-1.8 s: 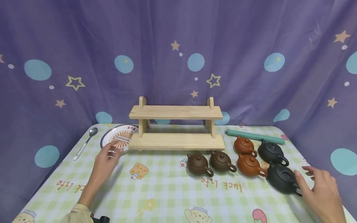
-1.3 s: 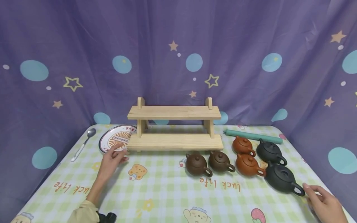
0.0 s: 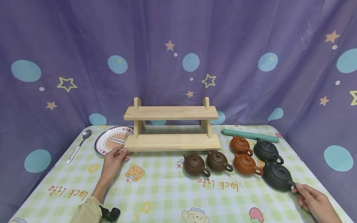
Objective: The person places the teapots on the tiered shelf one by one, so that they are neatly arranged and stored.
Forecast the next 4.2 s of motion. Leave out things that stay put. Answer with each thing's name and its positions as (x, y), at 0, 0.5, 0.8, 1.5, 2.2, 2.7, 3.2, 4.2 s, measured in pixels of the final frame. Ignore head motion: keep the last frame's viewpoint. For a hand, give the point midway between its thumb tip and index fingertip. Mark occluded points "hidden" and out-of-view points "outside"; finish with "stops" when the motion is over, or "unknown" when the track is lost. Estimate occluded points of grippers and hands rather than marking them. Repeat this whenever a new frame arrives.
black clay teapot: (278, 177) (278, 176) (278, 176) (279, 175) (275, 166) (263, 157) (249, 151) (229, 140)
right hand: (290, 189) (290, 187) (291, 187) (295, 185) (291, 175) (279, 167) (264, 159) (244, 145)

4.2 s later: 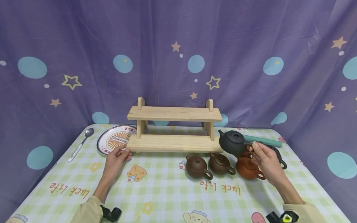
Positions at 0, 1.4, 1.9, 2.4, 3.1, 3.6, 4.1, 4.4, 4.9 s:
black clay teapot: (233, 142) (211, 131) (205, 127) (198, 123) (187, 120) (182, 117) (176, 116) (173, 115) (168, 113)
right hand: (247, 148) (224, 134) (217, 129) (209, 126) (198, 122) (192, 119) (186, 117) (183, 117) (178, 115)

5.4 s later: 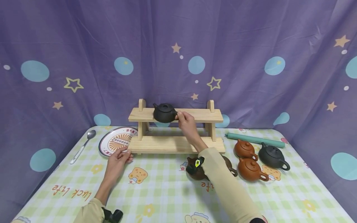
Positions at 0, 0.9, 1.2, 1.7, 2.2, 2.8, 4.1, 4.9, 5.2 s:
black clay teapot: (165, 113) (160, 111) stops
right hand: (173, 116) (166, 114) (165, 113) (163, 112) (166, 111) (175, 114) (210, 134) (234, 148) (243, 151)

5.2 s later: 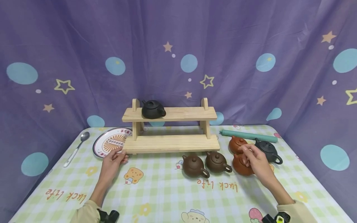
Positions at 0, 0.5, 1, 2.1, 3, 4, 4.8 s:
right hand: (237, 148) (250, 155) (256, 159) (257, 168) stops

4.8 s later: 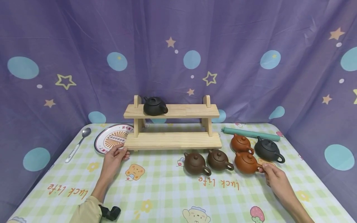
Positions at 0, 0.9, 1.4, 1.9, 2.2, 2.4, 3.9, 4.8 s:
reddish-orange clay teapot: (246, 163) (242, 153) (237, 147) (231, 144) (227, 142) (224, 140) (208, 128) (198, 120)
right hand: (257, 166) (252, 156) (248, 150) (242, 146) (238, 143) (234, 142) (218, 129) (208, 121)

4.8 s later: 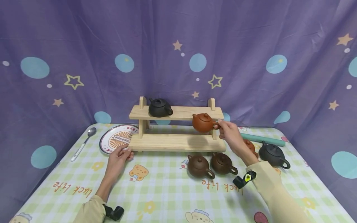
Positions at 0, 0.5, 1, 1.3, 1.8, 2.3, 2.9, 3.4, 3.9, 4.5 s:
reddish-orange clay teapot: (203, 123) (198, 119) (195, 116) (193, 114) (189, 114) (186, 112) (184, 109) (182, 108) stops
right hand: (213, 124) (208, 119) (205, 117) (202, 115) (198, 114) (194, 112) (191, 110) (189, 109) stops

